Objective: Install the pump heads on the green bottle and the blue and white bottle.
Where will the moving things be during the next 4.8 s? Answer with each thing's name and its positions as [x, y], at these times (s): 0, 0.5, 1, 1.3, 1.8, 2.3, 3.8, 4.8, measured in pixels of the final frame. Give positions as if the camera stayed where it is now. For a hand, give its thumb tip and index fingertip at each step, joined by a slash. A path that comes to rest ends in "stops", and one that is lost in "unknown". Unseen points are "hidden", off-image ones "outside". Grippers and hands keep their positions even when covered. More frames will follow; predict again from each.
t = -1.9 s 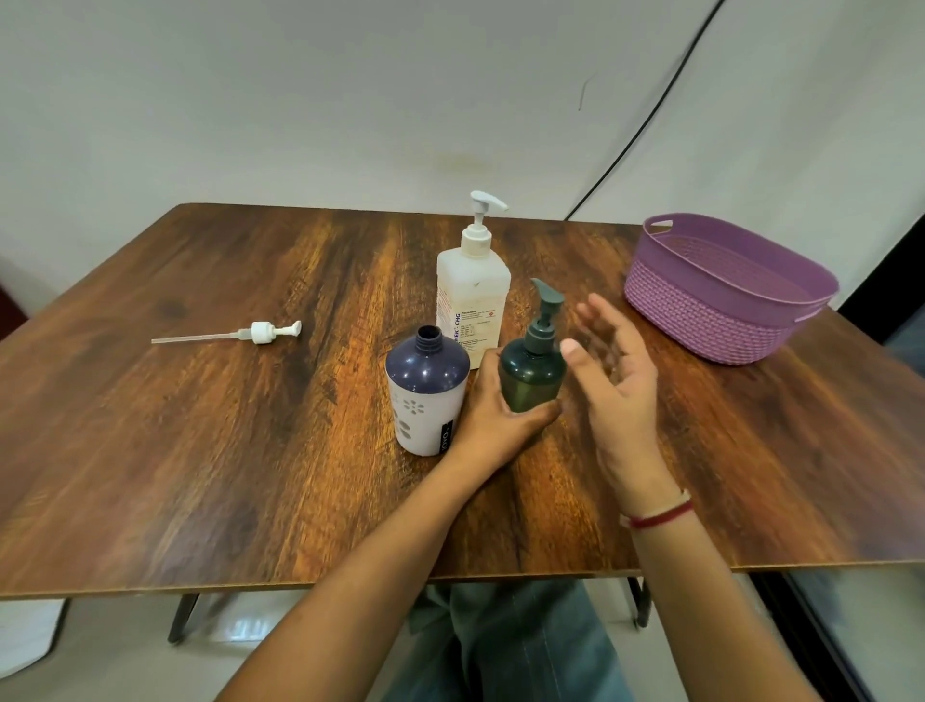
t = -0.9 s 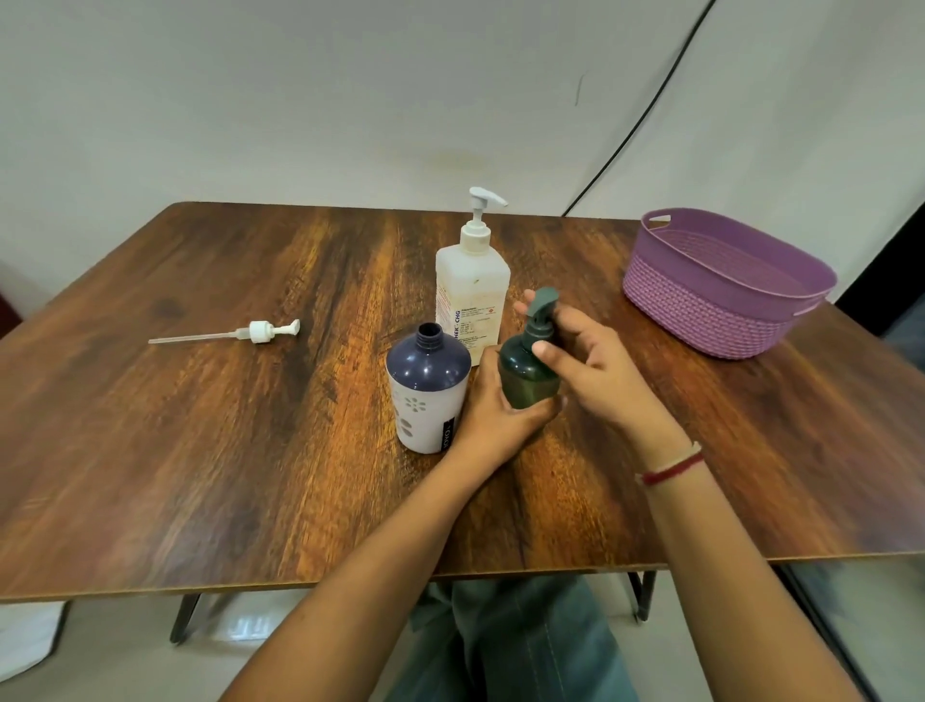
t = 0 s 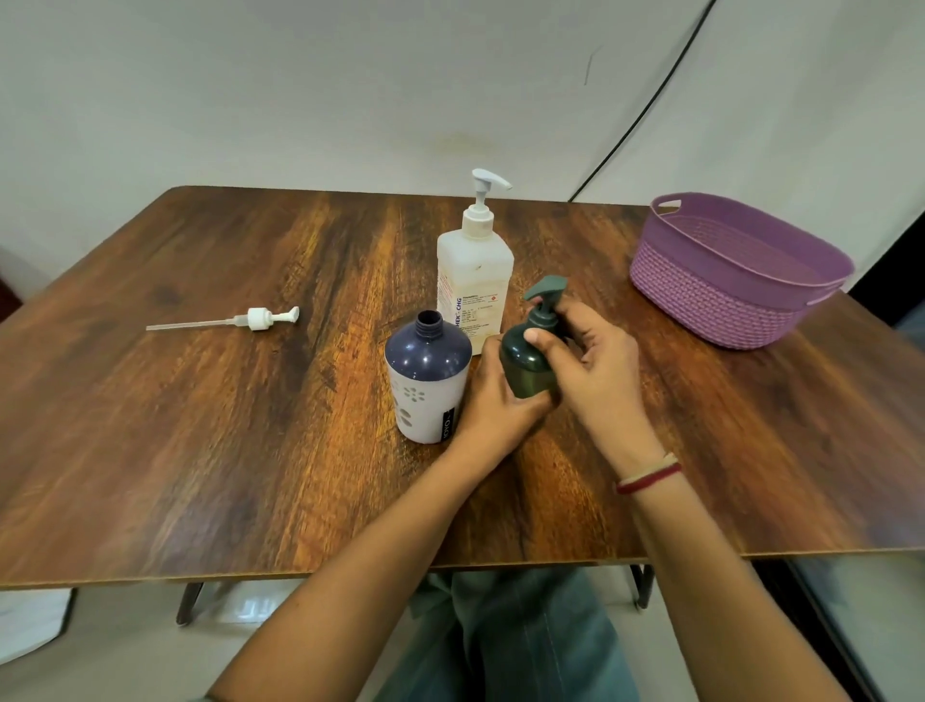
white pump head with tube: [259, 318] [259, 318] [259, 318] [259, 318] [259, 318] [266, 317] [399, 229] [429, 310]
left hand: [568, 385]/[525, 340] [569, 376]/[529, 338] [565, 411]/[501, 341] [468, 426]/[466, 402] [315, 347]/[298, 321] [267, 317]/[257, 315] [398, 215]/[427, 222] [442, 310]/[431, 300]
right hand: [528, 332]/[530, 297] [534, 330]/[534, 296] [537, 323]/[564, 290] [506, 380]/[522, 343] [387, 407]/[463, 328] [388, 399]/[444, 330] [393, 404]/[448, 334] [397, 409]/[453, 336]

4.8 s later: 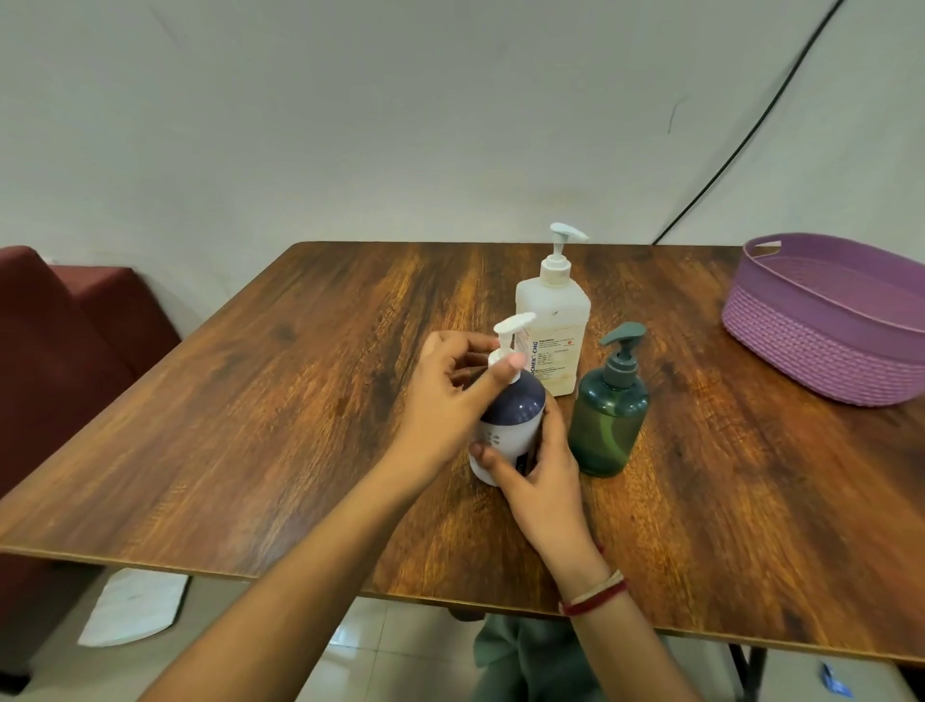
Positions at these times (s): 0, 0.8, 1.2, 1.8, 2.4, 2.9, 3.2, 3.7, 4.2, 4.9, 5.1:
left hand: [518, 354]/[508, 344] [523, 362]/[515, 337] [530, 365]/[510, 342] [513, 371]/[508, 340] [530, 374]/[510, 355] [529, 378]/[511, 343] [542, 430]/[501, 363] [535, 437]/[497, 365] stops
right hand: [472, 445]/[529, 378] [476, 442]/[531, 377] [476, 442]/[532, 375] [474, 443]/[528, 378] [475, 443]/[530, 373] [481, 449]/[534, 378] [521, 454]/[560, 379] [500, 384]/[486, 346] [499, 379]/[491, 346] [496, 374]/[497, 347] [492, 373]/[500, 341]

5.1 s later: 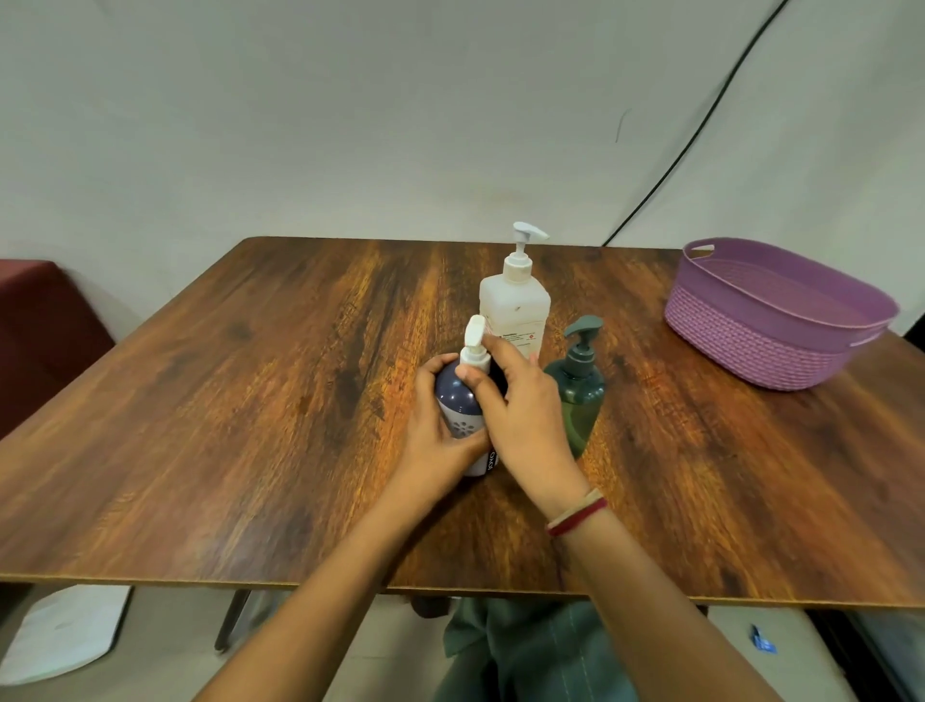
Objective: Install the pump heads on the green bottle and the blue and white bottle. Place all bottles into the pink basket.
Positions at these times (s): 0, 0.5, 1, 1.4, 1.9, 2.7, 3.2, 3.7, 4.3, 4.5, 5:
translucent white pump bottle: [515, 320] [515, 320] [515, 320] [515, 320] [515, 320] [515, 320] [514, 323] [519, 252] [700, 259] [703, 295] [650, 303]
pink woven plastic basket: [773, 314] [773, 314] [773, 314] [781, 309] [712, 340] [657, 350] [657, 350] [657, 350] [657, 350] [651, 346] [585, 334]
left hand: [500, 425]/[460, 360] [587, 476]/[569, 416] [739, 381]/[717, 339] [714, 344]/[698, 316] [728, 399]/[726, 342] [652, 478]/[656, 436] [449, 265]/[435, 244] [470, 275]/[461, 260] [542, 333]/[571, 301] [564, 349]/[563, 322] [510, 353]/[503, 321]
right hand: [462, 365]/[469, 334] [582, 398]/[578, 370] [749, 325]/[800, 277] [752, 314]/[761, 304] [712, 373]/[703, 351] [640, 321]/[635, 294] [528, 323]/[517, 257] [523, 264]/[532, 212] [691, 271]/[706, 218] [686, 309]/[700, 257] [636, 319]/[646, 262]

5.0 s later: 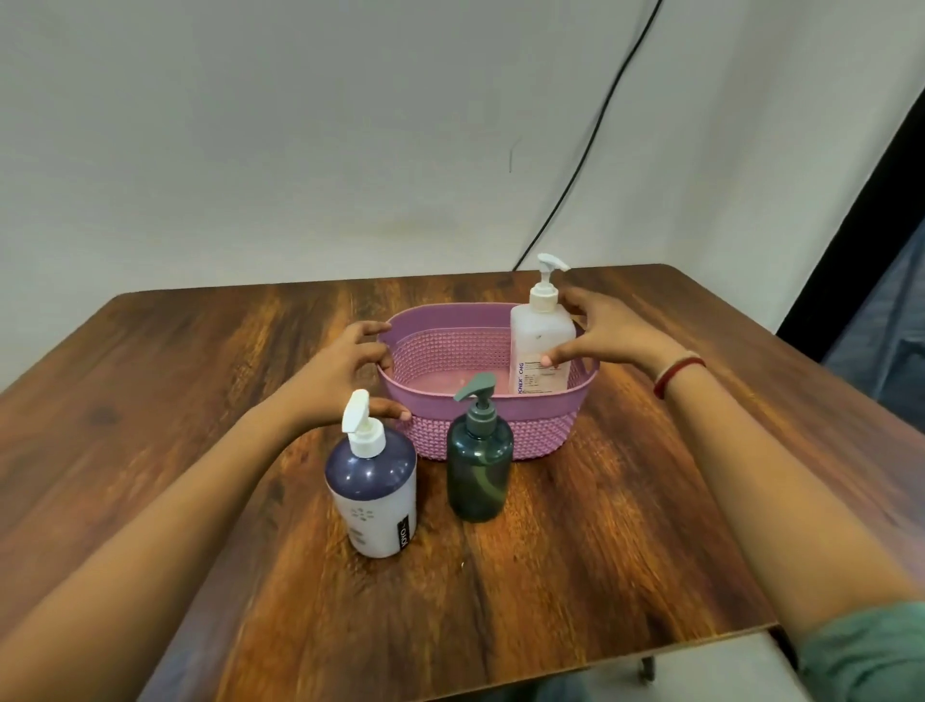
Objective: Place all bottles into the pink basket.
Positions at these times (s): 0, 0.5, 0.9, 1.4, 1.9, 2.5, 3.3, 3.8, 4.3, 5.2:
white pump head with tube: [366, 431] [366, 431] [366, 431] [363, 433] [326, 406] [426, 209] [460, 320] [474, 325] stops
blue and white bottle: [374, 494] [374, 494] [374, 494] [373, 492] [352, 474] [428, 286] [455, 358] [474, 359] [480, 359] [476, 368]
left hand: [412, 414]/[402, 378] [410, 415]/[395, 380] [341, 384]/[336, 367] [402, 526]/[357, 446] [380, 502]/[328, 428] [458, 301]/[415, 250] [439, 381]/[430, 329] [473, 390]/[474, 328] [478, 379]/[465, 319] [474, 511]/[442, 436]
right hand: [538, 359]/[542, 297] [536, 352]/[539, 301] [588, 337]/[615, 302] [458, 490]/[500, 417] [464, 492]/[512, 402] [477, 277]/[513, 221] [443, 383]/[455, 328] [479, 371]/[499, 311] [501, 366]/[509, 328] [436, 478]/[465, 397]

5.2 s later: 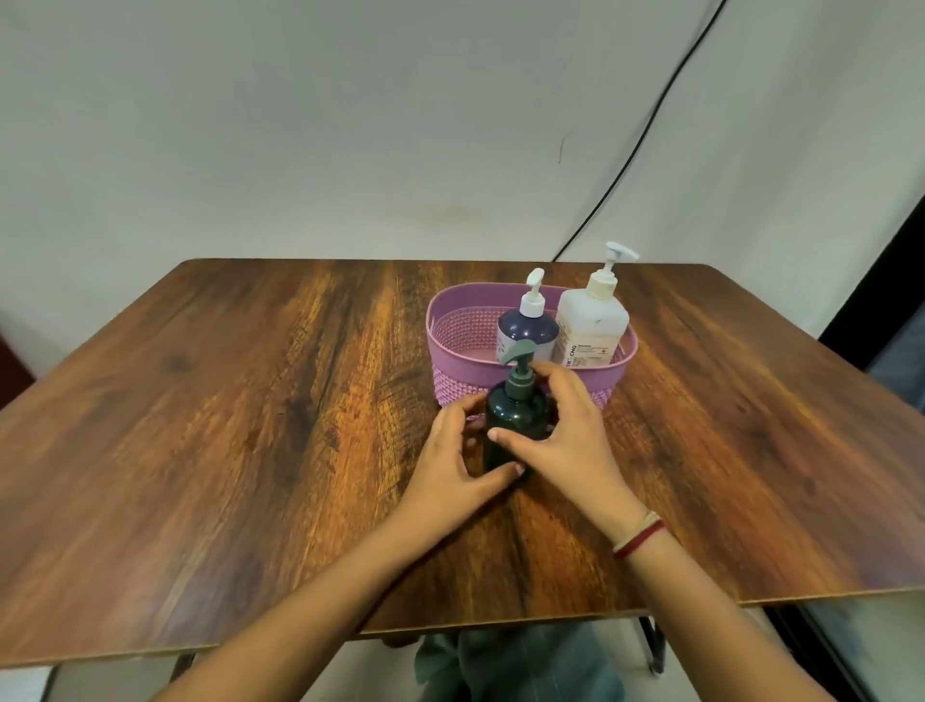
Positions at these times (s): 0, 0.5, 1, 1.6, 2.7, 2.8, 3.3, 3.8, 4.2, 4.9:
green bottle: [516, 424] [473, 294] [464, 309] [474, 343] [465, 342] stops
green pump head: [520, 362] [471, 181] [466, 238] [472, 293] [462, 299] stops
translucent white pump bottle: [590, 331] [590, 331] [590, 331] [591, 316] [605, 308] [605, 308] [605, 308] [605, 308] [605, 308] [590, 329]
left hand: [520, 466]/[493, 398] [507, 291]/[471, 224] [500, 305]/[458, 258] [494, 356]/[467, 296] [482, 352]/[462, 295] [484, 352]/[466, 301] [483, 347]/[466, 311] [479, 343]/[466, 314] [479, 344]/[471, 316] [485, 337]/[459, 299]
right hand: [488, 433]/[518, 363] [466, 280]/[492, 206] [677, 260]/[698, 241] [591, 320]/[604, 279] [630, 309]/[665, 276] [620, 318]/[637, 300] [508, 304]/[536, 282] [523, 300]/[523, 293] [525, 305]/[529, 287] [594, 306]/[627, 269]

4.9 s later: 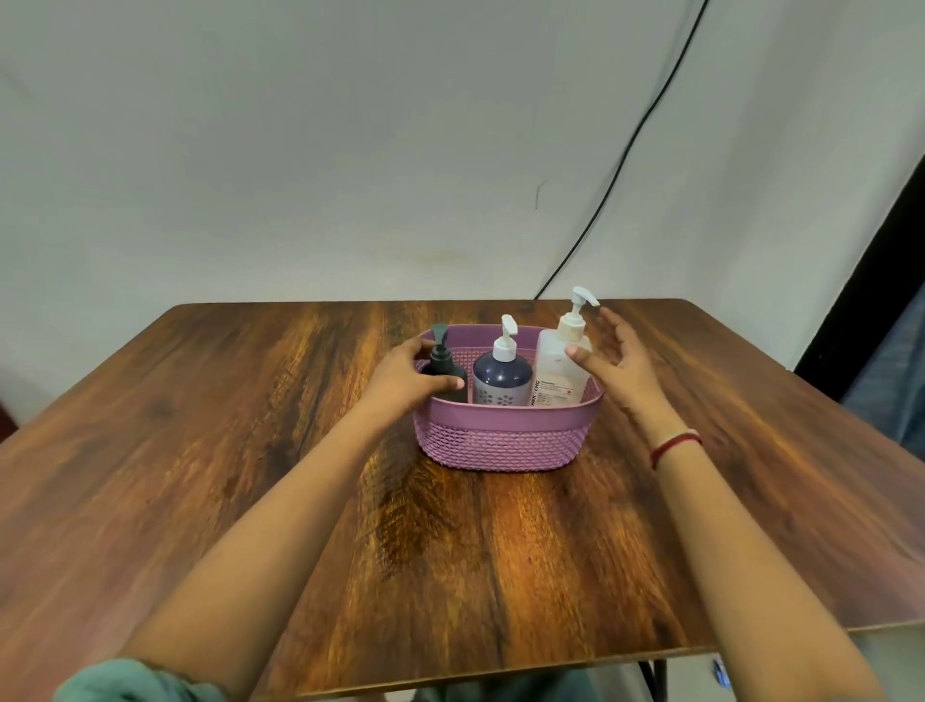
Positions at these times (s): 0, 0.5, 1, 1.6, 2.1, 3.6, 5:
green bottle: [445, 382] [445, 381] [446, 383] [446, 383] [446, 382] [420, 331] [411, 291]
green pump head: [439, 340] [440, 339] [443, 340] [443, 340] [439, 340] [408, 307] [404, 265]
white pump head with tube: [504, 344] [504, 344] [504, 344] [504, 344] [501, 342] [467, 296] [446, 260]
blue and white bottle: [502, 384] [502, 384] [502, 384] [502, 384] [499, 382] [468, 317] [446, 282]
translucent white pump bottle: [561, 369] [557, 369] [560, 367] [560, 367] [558, 368] [521, 311] [482, 277]
pink woven plastic basket: [506, 398] [506, 398] [506, 398] [504, 400] [503, 399] [469, 326] [449, 286]
left hand: [462, 378]/[438, 342] [461, 377]/[440, 347] [401, 321]/[387, 333] [412, 366]/[415, 363] [411, 362]/[406, 360] [389, 312]/[395, 341] [394, 268]/[390, 290]
right hand: [566, 346]/[598, 309] [556, 355]/[571, 320] [609, 348]/[596, 354] [590, 369]/[583, 367] [585, 363]/[592, 366] [552, 314]/[548, 308] [504, 271]/[503, 278]

